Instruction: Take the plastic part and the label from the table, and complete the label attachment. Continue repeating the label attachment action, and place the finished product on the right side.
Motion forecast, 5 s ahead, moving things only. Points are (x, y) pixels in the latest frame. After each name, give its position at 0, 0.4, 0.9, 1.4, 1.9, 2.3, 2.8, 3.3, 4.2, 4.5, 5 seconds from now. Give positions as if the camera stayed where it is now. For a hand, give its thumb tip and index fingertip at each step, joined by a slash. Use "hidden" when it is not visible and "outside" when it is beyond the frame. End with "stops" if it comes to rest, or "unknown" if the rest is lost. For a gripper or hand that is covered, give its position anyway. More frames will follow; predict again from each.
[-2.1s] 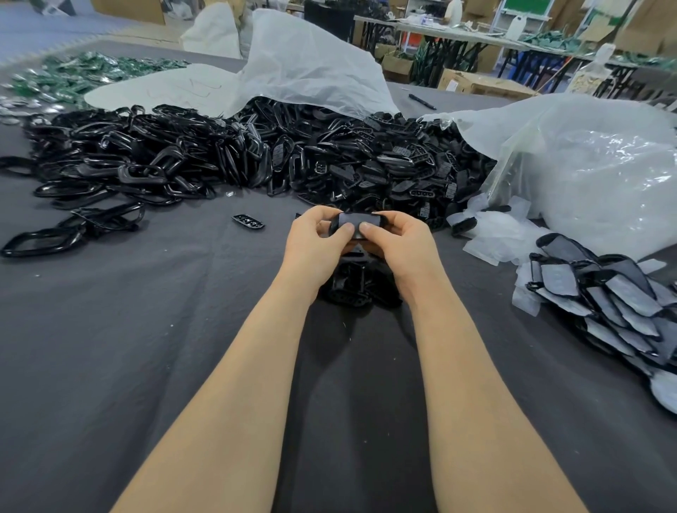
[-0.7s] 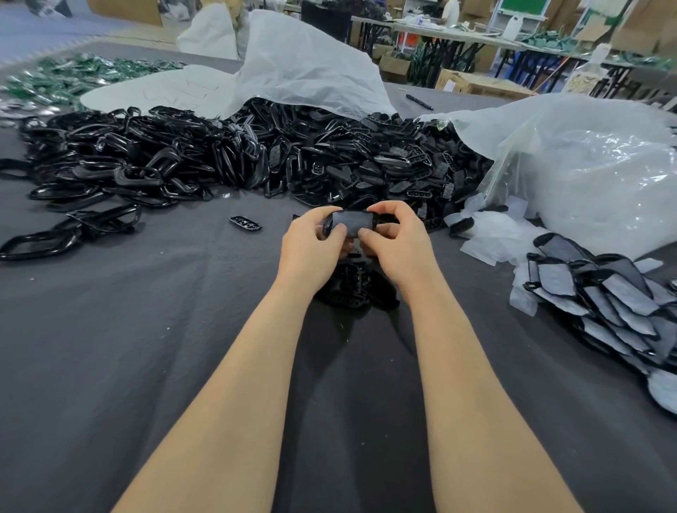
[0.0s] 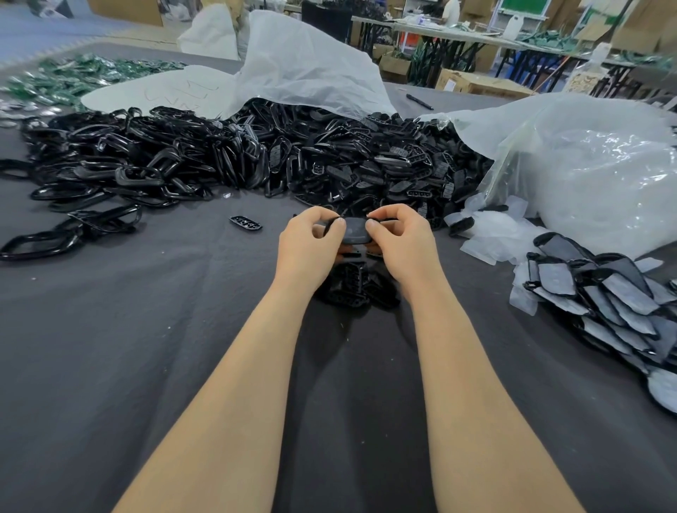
black plastic part with attached label: (353, 230) (352, 228) (352, 230) (353, 227) (352, 227) (354, 228) (352, 231) (359, 230) (624, 270) hidden hidden
left hand: (342, 219)/(347, 221) (338, 218)/(342, 217) (340, 230)/(340, 216) (345, 230)/(344, 218) (349, 230)/(345, 222) (345, 227)/(346, 217) (344, 228)/(345, 220) (348, 226)/(349, 220) (611, 269)/(587, 255) (604, 229)/(584, 221) (299, 182)/(302, 173)
right hand: (366, 222)/(366, 216) (363, 224)/(369, 216) (367, 226)/(369, 217) (356, 227)/(364, 212) (354, 228)/(363, 213) (365, 228)/(363, 217) (370, 225)/(366, 219) (372, 227)/(372, 219) (658, 288)/(671, 285) (633, 253)/(637, 247) (321, 219)/(314, 216)

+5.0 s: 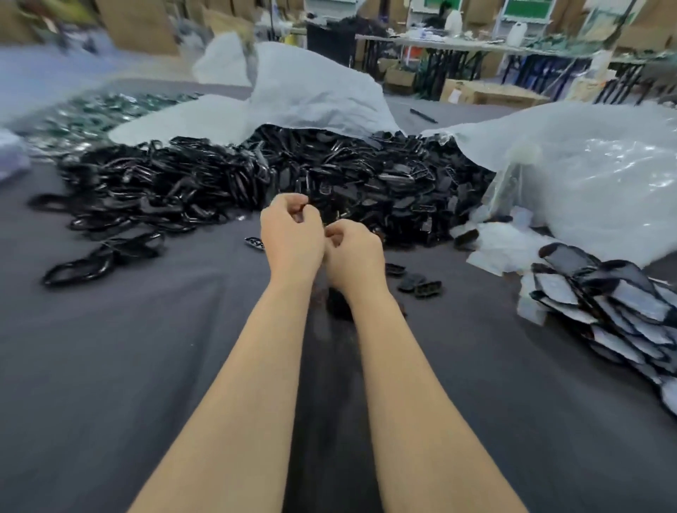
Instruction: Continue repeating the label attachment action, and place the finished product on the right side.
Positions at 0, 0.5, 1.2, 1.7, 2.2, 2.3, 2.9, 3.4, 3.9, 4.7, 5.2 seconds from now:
glossy black oval plastic frame: hidden hidden (262, 197) (321, 226) (300, 229) (302, 226) (313, 228) (333, 228) (336, 230) (335, 229) (342, 227)
small black plastic insert: hidden hidden (276, 194) (303, 223) (330, 252) (330, 251) (334, 250) (347, 228) stops
left hand: (304, 204)/(307, 195) (214, 210)/(215, 197) (249, 207)/(253, 193) (328, 234)/(329, 239) (286, 230)/(293, 226) (286, 230)/(294, 224) (292, 235)/(297, 220) (315, 229)/(317, 222) (321, 229)/(321, 222) (324, 229)/(319, 221) (328, 228)/(328, 221)
right hand: (327, 237)/(320, 234) (253, 221)/(246, 205) (287, 206)/(283, 194) (344, 255)/(321, 239) (355, 244)/(343, 234) (356, 242)/(350, 234) (344, 247)/(351, 246) (367, 232)/(358, 222) (366, 228)/(362, 225) (369, 236)/(356, 220) (361, 232)/(358, 224)

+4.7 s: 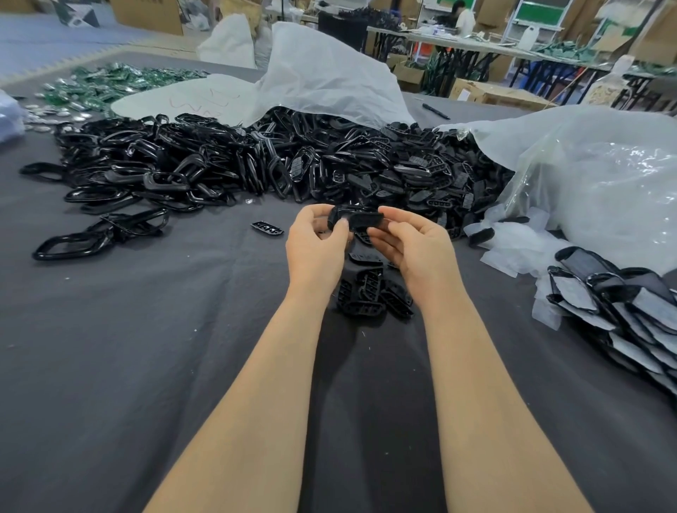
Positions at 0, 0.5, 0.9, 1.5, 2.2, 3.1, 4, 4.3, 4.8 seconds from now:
glossy black oval plastic frame: (355, 218) (362, 216) (361, 219) (361, 224) (353, 219) (355, 217) (360, 219) (368, 228) (362, 224)
translucent white label: hidden hidden hidden hidden hidden hidden (405, 228) (412, 223) (412, 200)
left hand: (344, 217)/(340, 208) (348, 217)/(350, 209) (352, 220)/(350, 211) (351, 226)/(351, 222) (343, 218)/(336, 210) (340, 218)/(337, 207) (343, 223)/(345, 214) (351, 227)/(357, 222) (345, 226)/(349, 219)
right hand: (389, 228)/(377, 210) (382, 224)/(380, 215) (377, 220)/(386, 213) (376, 227)/(378, 219) (459, 261)/(475, 251) (463, 249)/(458, 247) (416, 219)/(413, 216) (423, 220)/(419, 216) (407, 214)/(418, 206)

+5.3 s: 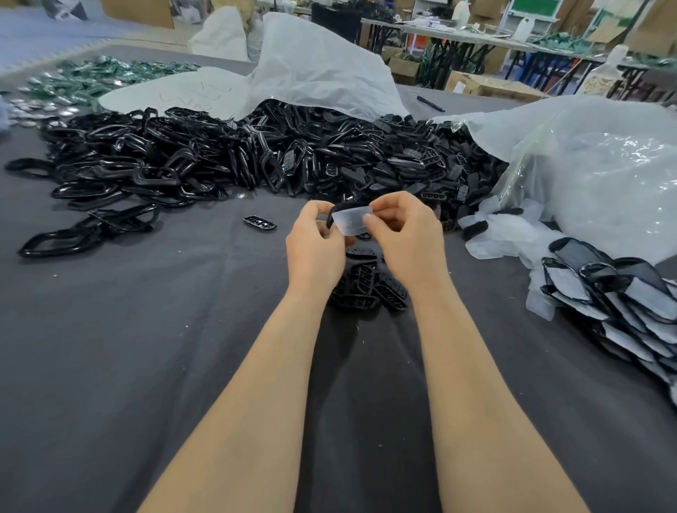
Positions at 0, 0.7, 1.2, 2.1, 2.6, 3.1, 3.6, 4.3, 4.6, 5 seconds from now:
glossy black oval plastic frame: (354, 215) (365, 215) (367, 215) (367, 220) (363, 219) (361, 223) (365, 222) (362, 220) (354, 221) (363, 220)
translucent white label: (352, 220) (366, 218) (369, 217) (368, 220) (364, 219) (363, 222) (367, 221) (364, 219) (357, 219) (365, 219)
left hand: (338, 224)/(341, 209) (349, 221)/(352, 212) (352, 219)/(355, 210) (347, 207)/(355, 209) (350, 221)/(351, 211) (356, 222)/(351, 215) (362, 225)/(357, 218) (358, 225)/(355, 213) (356, 228)/(351, 214) (349, 227)/(357, 215)
right hand: (367, 213)/(368, 206) (380, 210)/(380, 213) (380, 212)/(388, 206) (383, 215)/(381, 216) (374, 222)/(371, 220) (372, 223)/(369, 221) (367, 223)/(361, 220) (371, 227)/(368, 220) (367, 227)/(361, 220) (378, 224)/(372, 220)

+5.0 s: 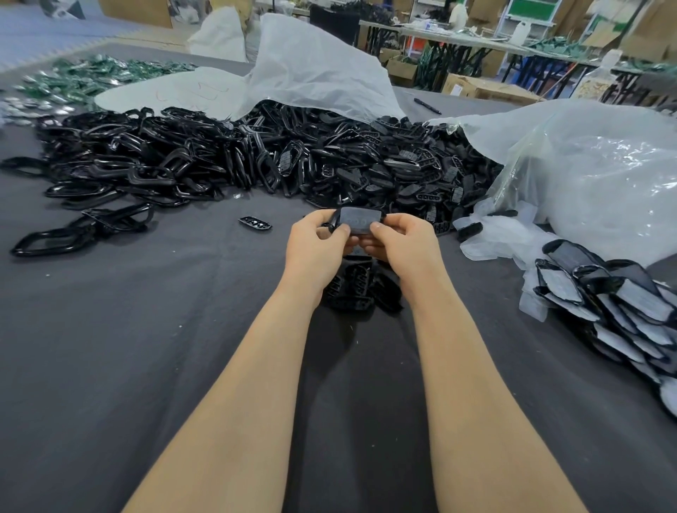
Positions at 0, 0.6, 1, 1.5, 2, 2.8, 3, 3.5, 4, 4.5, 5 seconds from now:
glossy black oval plastic frame: (358, 220) (353, 224) (352, 224) (349, 227) (352, 227) (354, 225) (352, 225) (350, 225) (343, 216) (348, 214) (339, 212)
translucent white label: (360, 219) (355, 223) (353, 223) (351, 227) (353, 227) (356, 224) (354, 224) (353, 224) (345, 212) (349, 212) (340, 212)
left hand: (344, 228)/(352, 215) (356, 222)/(357, 212) (351, 228)/(354, 215) (343, 220)/(349, 215) (337, 221)/(349, 211) (349, 222)/(348, 209) (342, 221)/(342, 212) (353, 228)/(347, 216) (343, 219)/(335, 206) (348, 220)/(343, 209) (338, 214)/(329, 205)
right hand: (373, 225)/(367, 220) (369, 223)/(362, 220) (370, 218)/(364, 216) (359, 216)/(355, 219) (369, 217)/(364, 217) (369, 223)/(360, 226) (370, 222)/(362, 222) (372, 220)/(366, 222) (372, 211)/(369, 204) (365, 212)/(369, 200) (351, 218)/(357, 217)

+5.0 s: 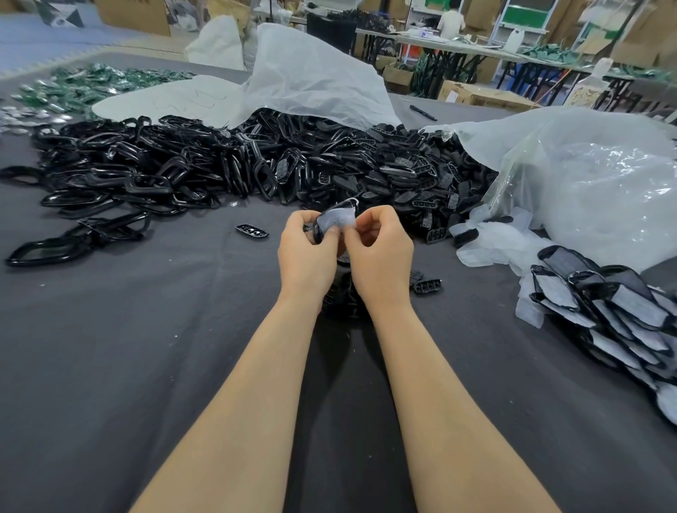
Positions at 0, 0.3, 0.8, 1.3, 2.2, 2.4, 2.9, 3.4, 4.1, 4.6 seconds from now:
glossy black oval plastic frame: (335, 219) (325, 215) (331, 220) (331, 222) (333, 222) (340, 222) (350, 226) (350, 229) (346, 231) (345, 230)
translucent white label: (336, 219) (319, 219) (334, 216) (333, 218) (337, 217) (343, 218) (352, 225) (351, 228) stops
left hand: (334, 221)/(326, 212) (326, 219)/(318, 212) (331, 220)/(325, 214) (335, 219)/(329, 213) (334, 220)/(332, 212) (336, 222)/(338, 214) (344, 226)/(351, 217) (347, 231)/(350, 220) (341, 227)/(341, 218) (340, 226)/(340, 218)
right hand: (347, 225)/(353, 224) (334, 227)/(328, 221) (346, 218)/(345, 215) (350, 221)/(345, 215) (360, 217)/(353, 212) (363, 214)/(358, 212) (366, 219)/(370, 221) (366, 224)/(366, 221) (361, 228)/(364, 220) (374, 223)/(362, 218)

